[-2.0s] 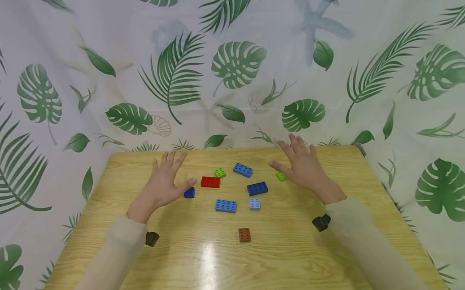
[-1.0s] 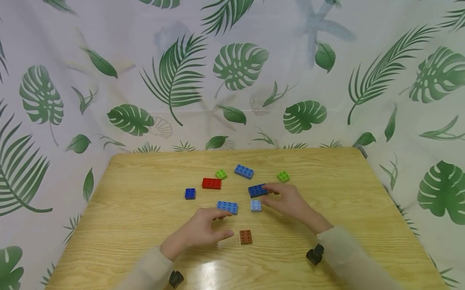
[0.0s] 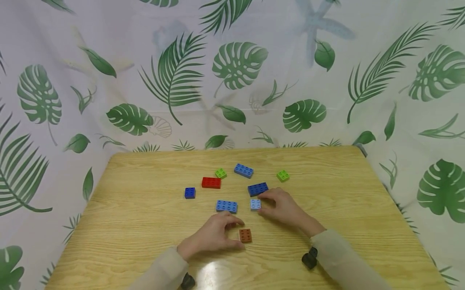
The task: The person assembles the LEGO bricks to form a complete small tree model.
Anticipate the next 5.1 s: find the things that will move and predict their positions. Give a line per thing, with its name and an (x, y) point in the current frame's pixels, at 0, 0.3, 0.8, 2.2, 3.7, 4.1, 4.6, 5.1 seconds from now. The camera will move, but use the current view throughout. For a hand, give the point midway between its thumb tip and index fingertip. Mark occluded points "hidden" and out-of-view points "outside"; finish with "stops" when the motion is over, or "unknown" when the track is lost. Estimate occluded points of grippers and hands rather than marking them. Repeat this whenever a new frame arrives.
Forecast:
pale blue square LEGO brick: (256, 205) (255, 205) (255, 207) (246, 229) stops
left hand: (251, 228) (251, 228) (250, 226) (250, 226) (250, 227) (250, 227) (240, 215) (206, 188)
right hand: (263, 199) (263, 200) (262, 202) (253, 222) (252, 223) (250, 223) stops

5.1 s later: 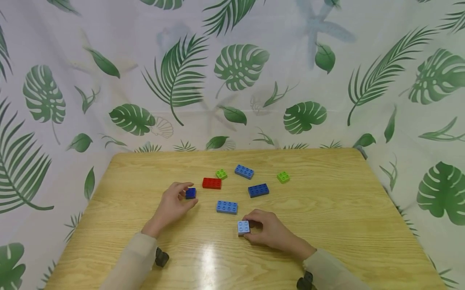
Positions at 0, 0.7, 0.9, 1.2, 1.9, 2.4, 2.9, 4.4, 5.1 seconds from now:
dark blue square LEGO brick: (190, 193) (191, 194) (191, 194) (194, 196) (223, 208) (240, 220) (244, 224) stops
left hand: (206, 188) (204, 190) (203, 191) (207, 193) (234, 204) (248, 216) (250, 220) (249, 215) (234, 202)

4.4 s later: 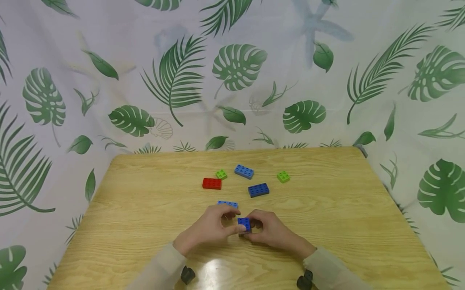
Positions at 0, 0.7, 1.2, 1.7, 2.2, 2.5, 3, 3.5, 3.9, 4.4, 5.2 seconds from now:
light blue long LEGO brick: (228, 204) (228, 204) (227, 207) (227, 208) (226, 207) (225, 208) (228, 213) (230, 217) (231, 222) stops
left hand: (249, 215) (234, 202) (237, 202) (236, 203) (235, 203) (234, 203) (237, 208) (238, 212) (243, 216) stops

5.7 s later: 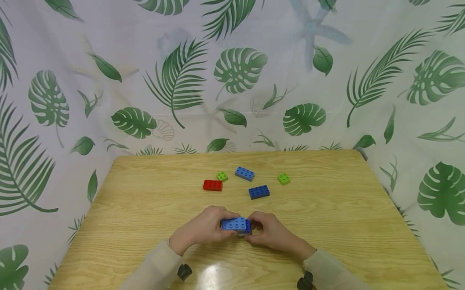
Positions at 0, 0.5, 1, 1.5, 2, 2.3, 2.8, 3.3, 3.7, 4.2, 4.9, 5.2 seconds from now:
dark blue long LEGO brick: (259, 192) (259, 192) (259, 192) (259, 192) (259, 192) (259, 192) (259, 192) (260, 191) (261, 190) (263, 198) (258, 215) (257, 220)
right hand: (250, 225) (250, 225) (249, 225) (250, 225) (252, 219) (261, 195) (261, 187) (261, 188) (261, 187) (263, 195) (258, 211) (257, 215)

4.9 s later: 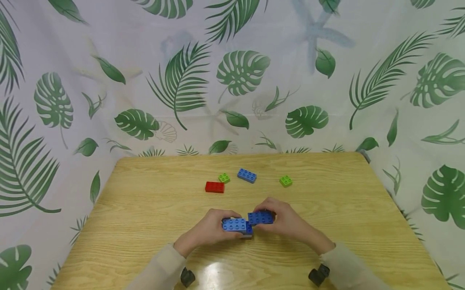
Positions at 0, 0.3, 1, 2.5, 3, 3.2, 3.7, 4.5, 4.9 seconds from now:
left hand: (249, 221) (249, 221) (249, 221) (219, 185) (219, 181) (220, 182) (221, 184) (220, 185) (220, 188)

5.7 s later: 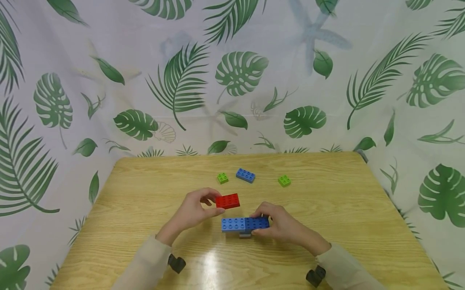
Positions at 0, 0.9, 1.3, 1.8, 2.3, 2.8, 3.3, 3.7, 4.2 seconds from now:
red long LEGO brick: (227, 201) (236, 216) (238, 220) stops
left hand: (231, 199) (239, 212) (241, 216) stops

